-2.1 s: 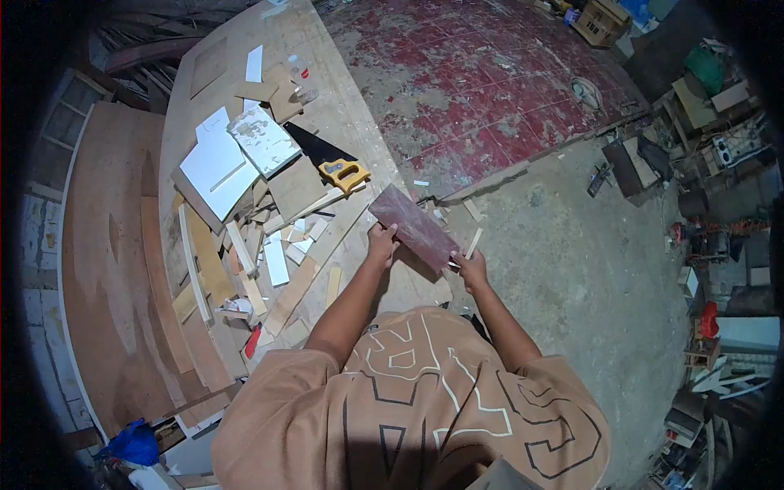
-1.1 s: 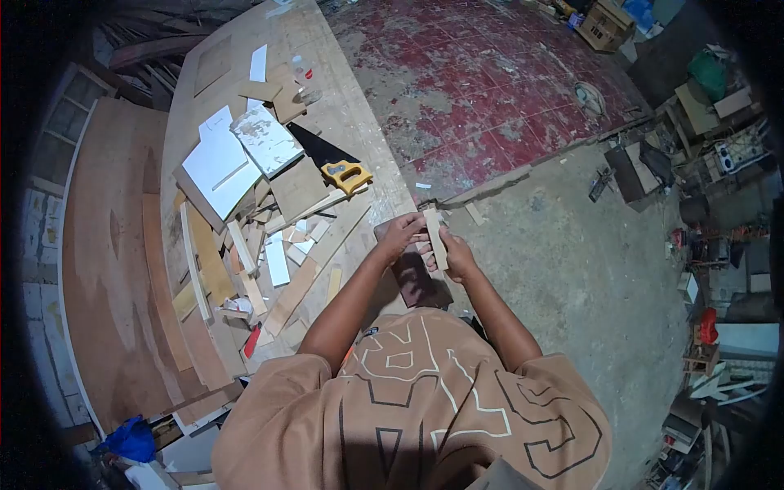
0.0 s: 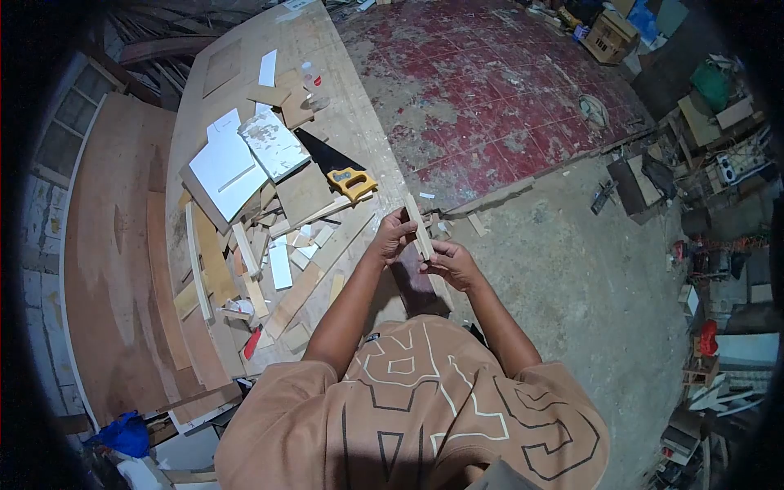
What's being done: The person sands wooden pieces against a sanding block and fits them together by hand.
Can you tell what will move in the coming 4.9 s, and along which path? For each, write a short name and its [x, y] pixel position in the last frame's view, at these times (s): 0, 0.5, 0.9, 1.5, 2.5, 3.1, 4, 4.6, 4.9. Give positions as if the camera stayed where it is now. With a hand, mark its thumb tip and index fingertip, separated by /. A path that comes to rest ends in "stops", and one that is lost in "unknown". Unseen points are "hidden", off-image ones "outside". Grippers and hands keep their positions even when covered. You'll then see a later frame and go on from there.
reddish-brown sanding block: [413, 282] [413, 282] [413, 282] [413, 282] [405, 262] [406, 267] stops
small light wooden piece: [419, 228] [418, 228] [425, 230] [432, 255] [430, 269] [434, 278] [422, 228] [430, 255] [421, 232]
left hand: [416, 222]/[419, 209] [419, 220]/[416, 215] [403, 209]/[414, 211] [414, 234]/[422, 230] [402, 280]/[384, 229] [407, 289]/[385, 236] unknown
right hand: [432, 254]/[422, 245] [435, 248]/[429, 247] [446, 243]/[440, 241] [442, 252]/[441, 251] [415, 281]/[416, 265] [424, 293]/[422, 282] [412, 240]/[411, 236] [419, 270]/[409, 262] [410, 247]/[400, 240]

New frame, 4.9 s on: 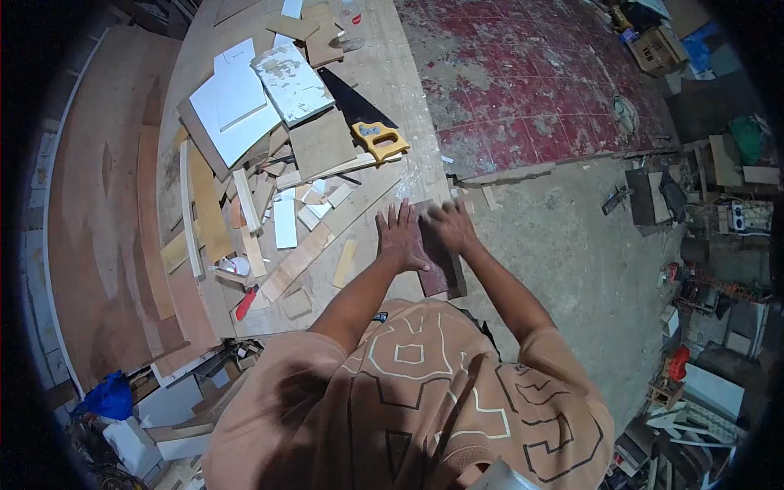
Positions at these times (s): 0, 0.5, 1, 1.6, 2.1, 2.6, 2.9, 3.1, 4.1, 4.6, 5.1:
small light wooden piece: [452, 211] [453, 198] [453, 212] [453, 209] [452, 242] [451, 249] [452, 185] [449, 225] [469, 223] [471, 225] [475, 233]
right hand: [437, 225]/[426, 215] [437, 217]/[430, 206] [436, 231]/[426, 219] [431, 226]/[425, 215] [435, 262]/[435, 251] [433, 265]/[435, 258] [431, 198]/[437, 195] [430, 243]/[428, 230] [475, 206]/[465, 199] [478, 214]/[466, 208] [482, 211]/[470, 206]

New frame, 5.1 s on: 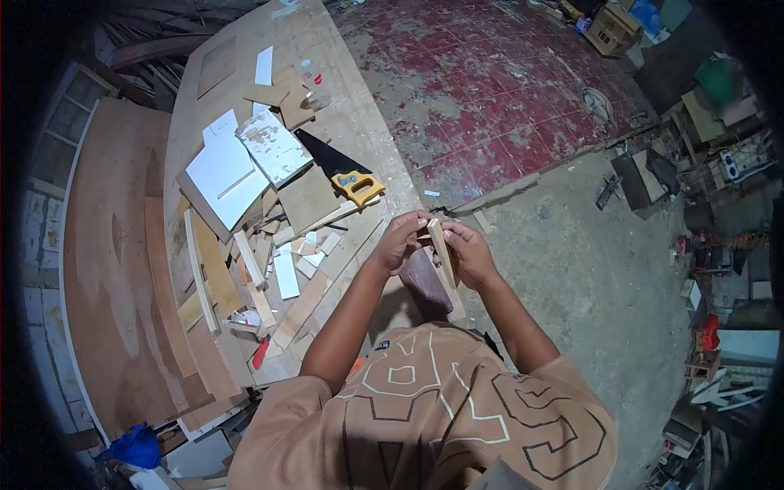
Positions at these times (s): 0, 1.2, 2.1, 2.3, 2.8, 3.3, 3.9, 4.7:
small light wooden piece: [442, 252] [431, 246] [443, 225] [439, 240] [430, 242] [436, 224] [433, 222] [433, 241]
left hand: [425, 221]/[438, 218] [410, 244]/[408, 239] [415, 302]/[399, 251] stops
right hand: [446, 231]/[434, 228] [430, 255]/[427, 237] [426, 239]/[429, 236] [420, 258]/[422, 254] [413, 260]/[415, 254] [419, 234]/[423, 232] [417, 234]/[421, 231] [414, 255]/[417, 252]

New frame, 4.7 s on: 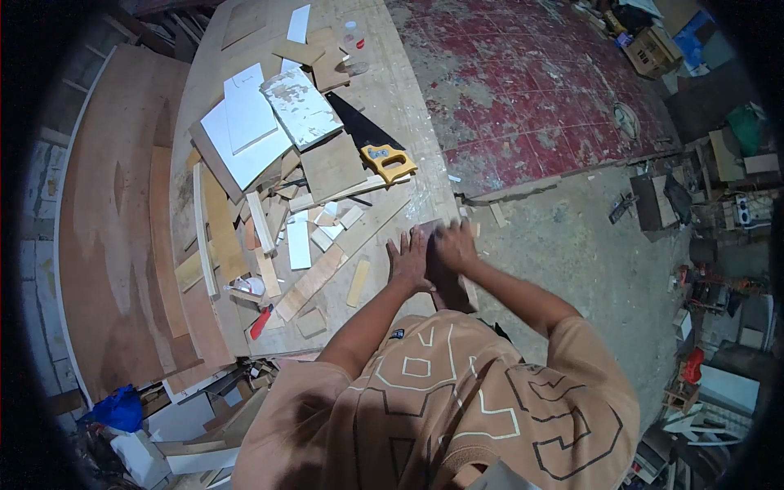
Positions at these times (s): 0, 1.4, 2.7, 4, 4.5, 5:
small light wooden piece: [461, 230] [455, 263] [466, 227] [478, 178] [465, 227] [483, 252]
right hand: [440, 242]/[442, 240] [440, 282]/[437, 274] [447, 240]/[449, 235] [461, 183]/[461, 178] [463, 221]/[454, 206] [488, 239]/[473, 229]

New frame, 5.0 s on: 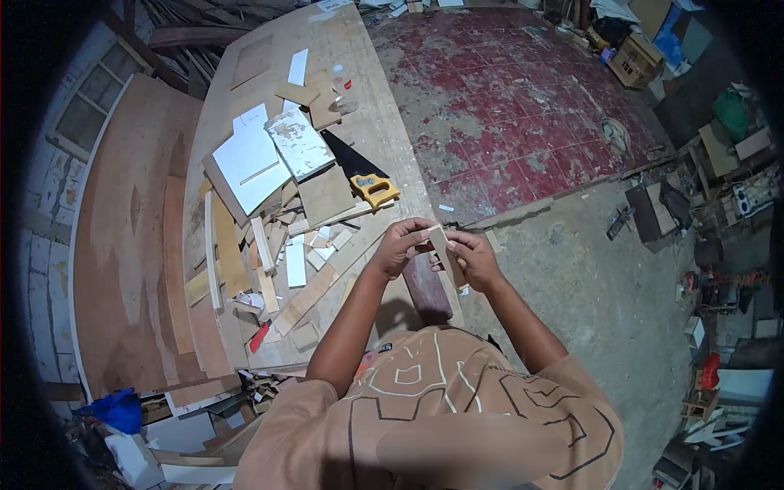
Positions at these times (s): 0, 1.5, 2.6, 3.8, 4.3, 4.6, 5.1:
small light wooden piece: [446, 255] [421, 296] [426, 295] [437, 265] [436, 276] [447, 302] [431, 262]
left hand: [426, 232]/[434, 226] [411, 275]/[413, 266] [421, 270]/[417, 253] [420, 275]/[409, 262] [419, 303]/[401, 256] stops
right hand: [450, 243]/[437, 235] [415, 291]/[409, 288] [432, 267]/[420, 270] [426, 270]/[429, 260] [431, 277]/[432, 268] [440, 302]/[442, 295] [424, 261]/[427, 258]

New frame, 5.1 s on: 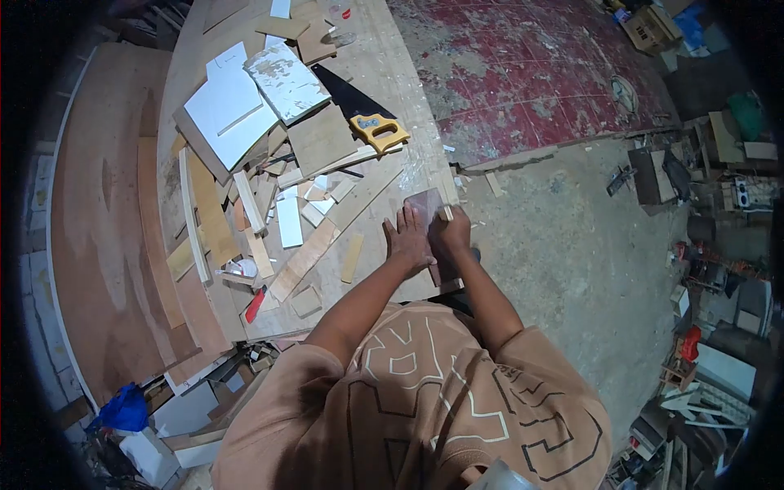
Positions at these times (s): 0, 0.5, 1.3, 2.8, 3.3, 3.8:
small light wooden piece: [446, 216] [443, 223] [449, 223] [438, 181] [439, 209] [437, 195]
right hand: [438, 215]/[441, 212] [438, 224]/[439, 220] [440, 226]/[445, 223] [434, 187]/[435, 175] [438, 219]/[439, 214] [433, 203]/[439, 197]

